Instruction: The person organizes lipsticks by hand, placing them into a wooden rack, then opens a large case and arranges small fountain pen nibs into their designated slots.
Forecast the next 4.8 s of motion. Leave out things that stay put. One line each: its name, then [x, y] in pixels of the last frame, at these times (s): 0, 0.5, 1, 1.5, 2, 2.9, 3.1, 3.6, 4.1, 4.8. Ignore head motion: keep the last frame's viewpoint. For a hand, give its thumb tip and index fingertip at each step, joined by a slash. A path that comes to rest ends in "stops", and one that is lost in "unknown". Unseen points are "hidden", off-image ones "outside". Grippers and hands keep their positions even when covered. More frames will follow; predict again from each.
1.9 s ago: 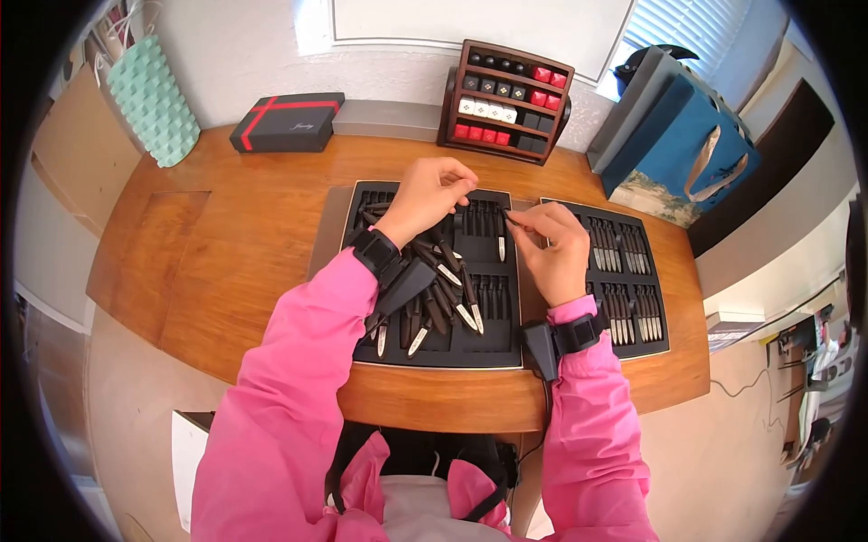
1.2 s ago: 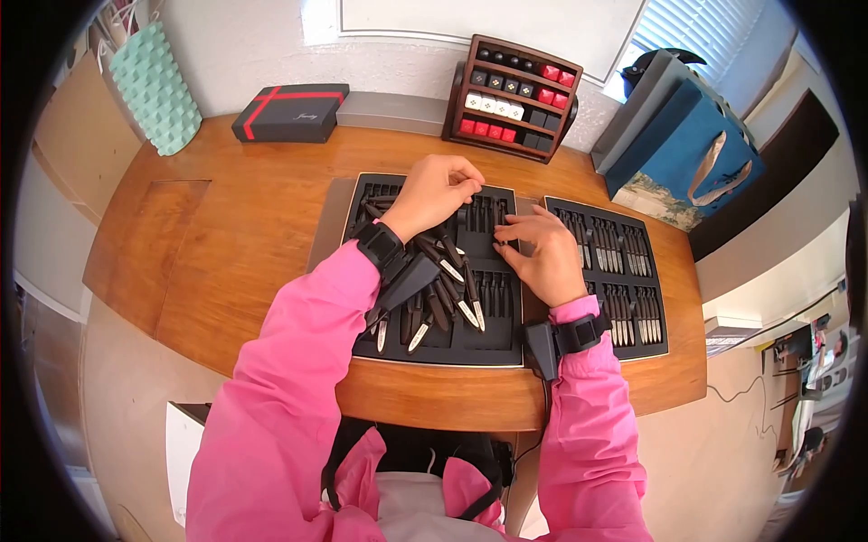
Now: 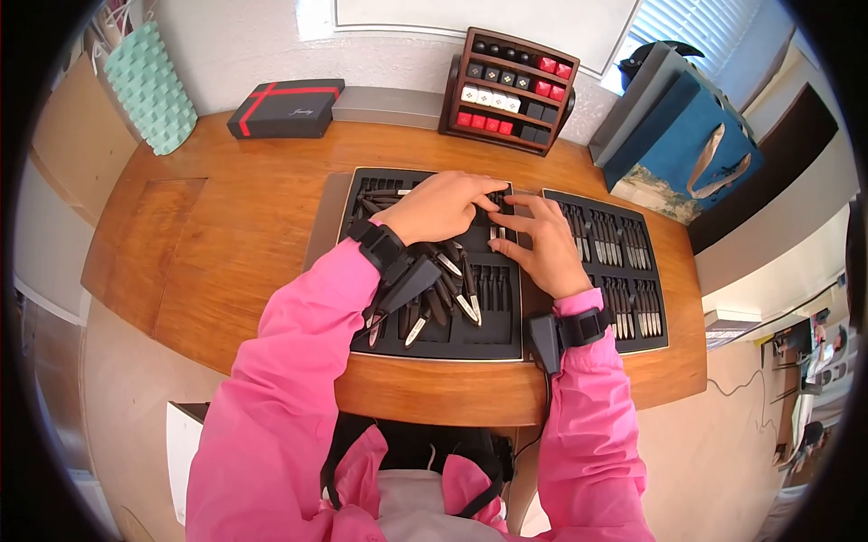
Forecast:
dark pen nib with silver tip: hidden hidden hidden hidden [504, 186] [497, 211] [490, 216] [489, 217] stops
left hand: [465, 205]/[503, 183] [460, 206]/[500, 184] [412, 184]/[425, 169] [402, 190]/[411, 178] [496, 172]/[492, 165] [496, 197]/[496, 184] [493, 196]/[490, 188] [463, 194]/[480, 183] [440, 186]/[463, 177] [459, 196]/[462, 183]
right hand: [498, 244]/[497, 217] [497, 246]/[498, 216] [494, 238]/[500, 204] [487, 247]/[491, 220] [510, 212]/[510, 193] [490, 228]/[498, 220] [488, 238]/[499, 213] [489, 243]/[490, 215] [488, 241]/[492, 206] [505, 234]/[505, 212]

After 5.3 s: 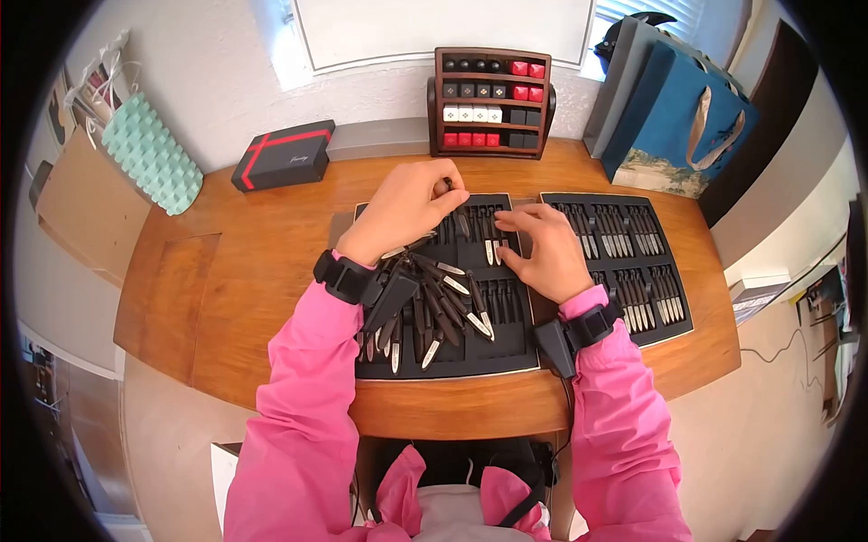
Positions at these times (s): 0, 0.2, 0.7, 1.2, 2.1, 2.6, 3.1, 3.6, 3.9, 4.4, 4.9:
dark pen nib with silver tip: [458, 213] [467, 230] [478, 237] stops
dark pen nib with silver tip: hidden hidden hidden hidden hidden hidden [423, 230] [458, 206] [486, 209] [503, 216] [475, 232]
left hand: [462, 195]/[453, 191] [474, 209]/[463, 206] [474, 233]/[473, 213] [453, 210]/[470, 193] [449, 230]/[478, 210] [424, 211]/[458, 183] [414, 237]/[414, 224] [451, 187]/[455, 176] [469, 198]/[469, 193] [485, 236]/[482, 223] [477, 225]/[476, 216]
right hand: [504, 248]/[501, 221] [504, 250]/[500, 224] [485, 267]/[487, 243] [482, 261]/[475, 236] [492, 261]/[485, 244] [504, 254]/[485, 243] [500, 255]/[486, 237] [490, 260]/[481, 230] [491, 242]/[494, 227] [498, 229]/[499, 226] [491, 245]/[490, 234]

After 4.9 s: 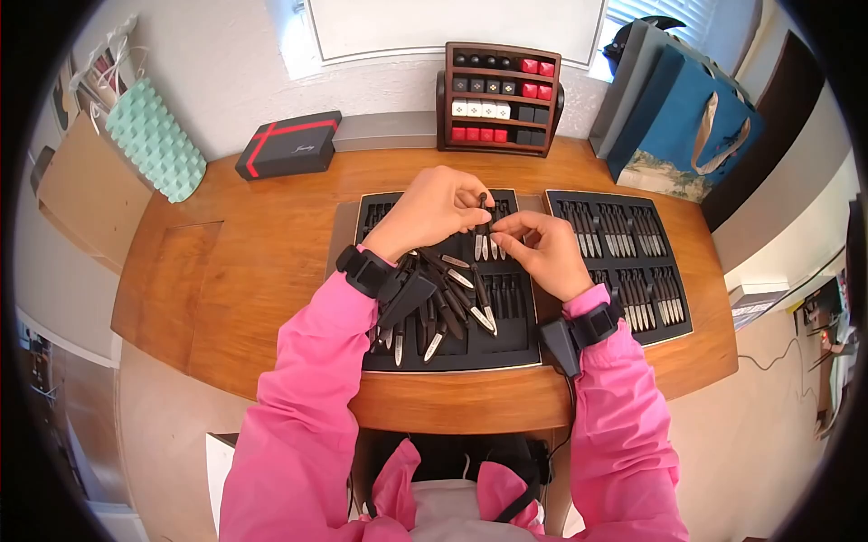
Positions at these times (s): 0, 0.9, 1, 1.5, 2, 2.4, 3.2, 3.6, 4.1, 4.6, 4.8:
dark pen nib with silver tip: hidden hidden hidden hidden [471, 306] [471, 306] [447, 289] [429, 266] [477, 228] [525, 303] [526, 301]
left hand: [483, 219]/[482, 210] [451, 219]/[487, 199] [451, 227]/[485, 205] [444, 228]/[480, 201] [416, 197]/[433, 171] [396, 206]/[409, 191] [396, 210]/[408, 207] stops
right hand: [497, 240]/[496, 228] [499, 261]/[481, 249] [498, 261]/[480, 249] [502, 252]/[487, 228] [500, 253]/[488, 226] [488, 262]/[475, 233] [456, 303]/[463, 283] [435, 284]/[435, 257] [490, 250]/[488, 229] [544, 319]/[544, 312] [542, 322]/[537, 316]

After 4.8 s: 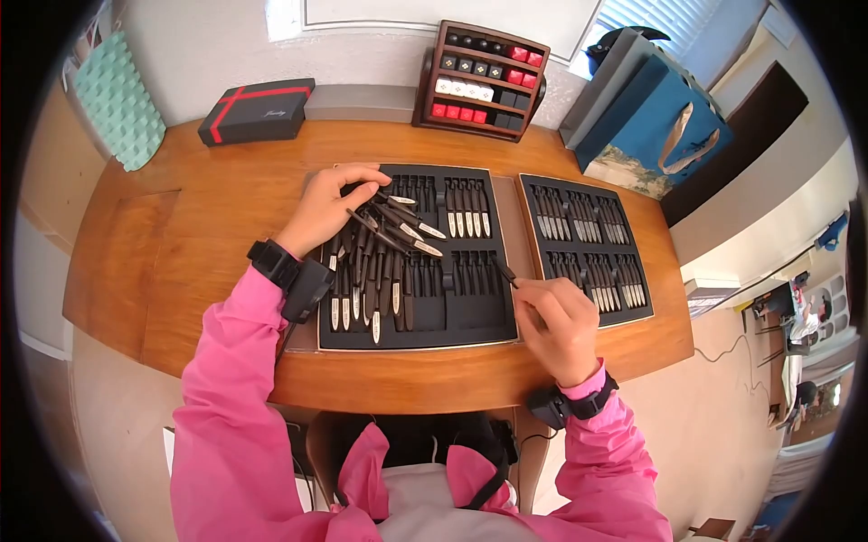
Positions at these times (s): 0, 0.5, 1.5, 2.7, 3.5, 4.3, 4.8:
dark pen nib with silver tip: [510, 276] [500, 284] [494, 293] stops
dark pen nib with silver tip: [414, 243] [414, 243] [414, 243] [438, 242] [492, 282] [486, 294] [486, 292]
right hand: [524, 298]/[523, 291] [502, 306]/[506, 301] [506, 302]/[500, 258] [460, 256]/[452, 244] [506, 308]/[497, 303] [493, 310]/[493, 296] [492, 308]/[490, 270]

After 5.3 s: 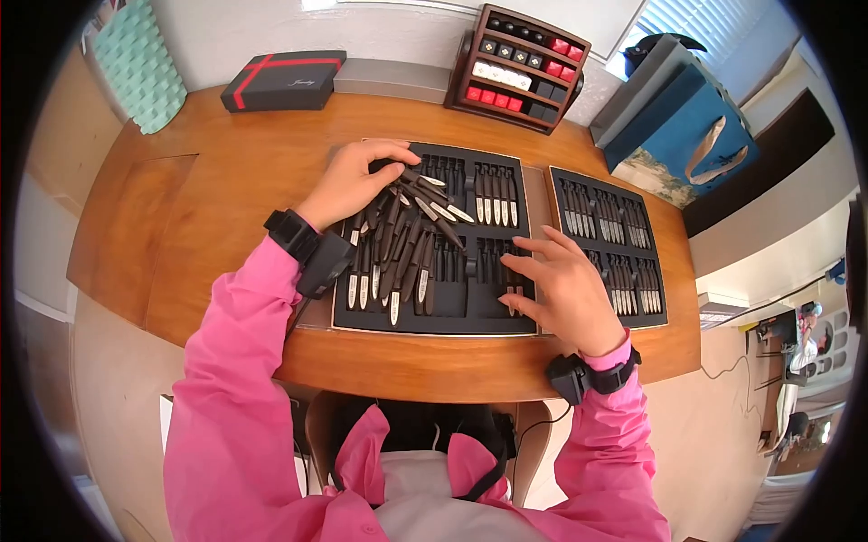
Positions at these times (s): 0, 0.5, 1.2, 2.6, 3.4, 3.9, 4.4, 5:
dark pen nib with silver tip: [446, 230] [443, 228] [521, 228] [516, 281] [501, 282] stops
right hand: [509, 299]/[511, 260] [452, 255]/[472, 241] [553, 219]/[546, 212] [516, 269]/[510, 233] [503, 281]/[505, 258] [505, 291]/[503, 267] [502, 300]/[502, 271] [466, 226]/[468, 210]

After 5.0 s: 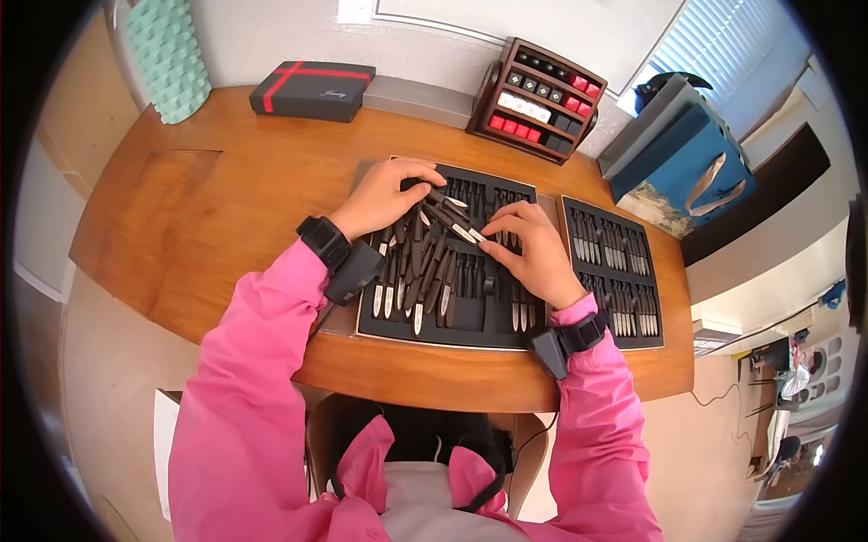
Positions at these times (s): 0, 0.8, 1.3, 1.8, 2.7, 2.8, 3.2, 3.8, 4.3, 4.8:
dark pen nib with silver tip: [467, 226] [531, 267] [515, 300] [507, 300] stops
dark pen nib with silver tip: [452, 225] [452, 225] [452, 225] [452, 225] [452, 225] [452, 225] [452, 225] [457, 235] [483, 247] [506, 245]
right hand: [487, 247]/[490, 232] [551, 278]/[546, 273] [525, 309]/[521, 301] [508, 313]/[509, 296] [514, 317]/[514, 289] [514, 318]/[515, 290] [514, 312]/[516, 288] [472, 254]/[480, 238] [504, 251]/[508, 232] [515, 260]/[513, 248]

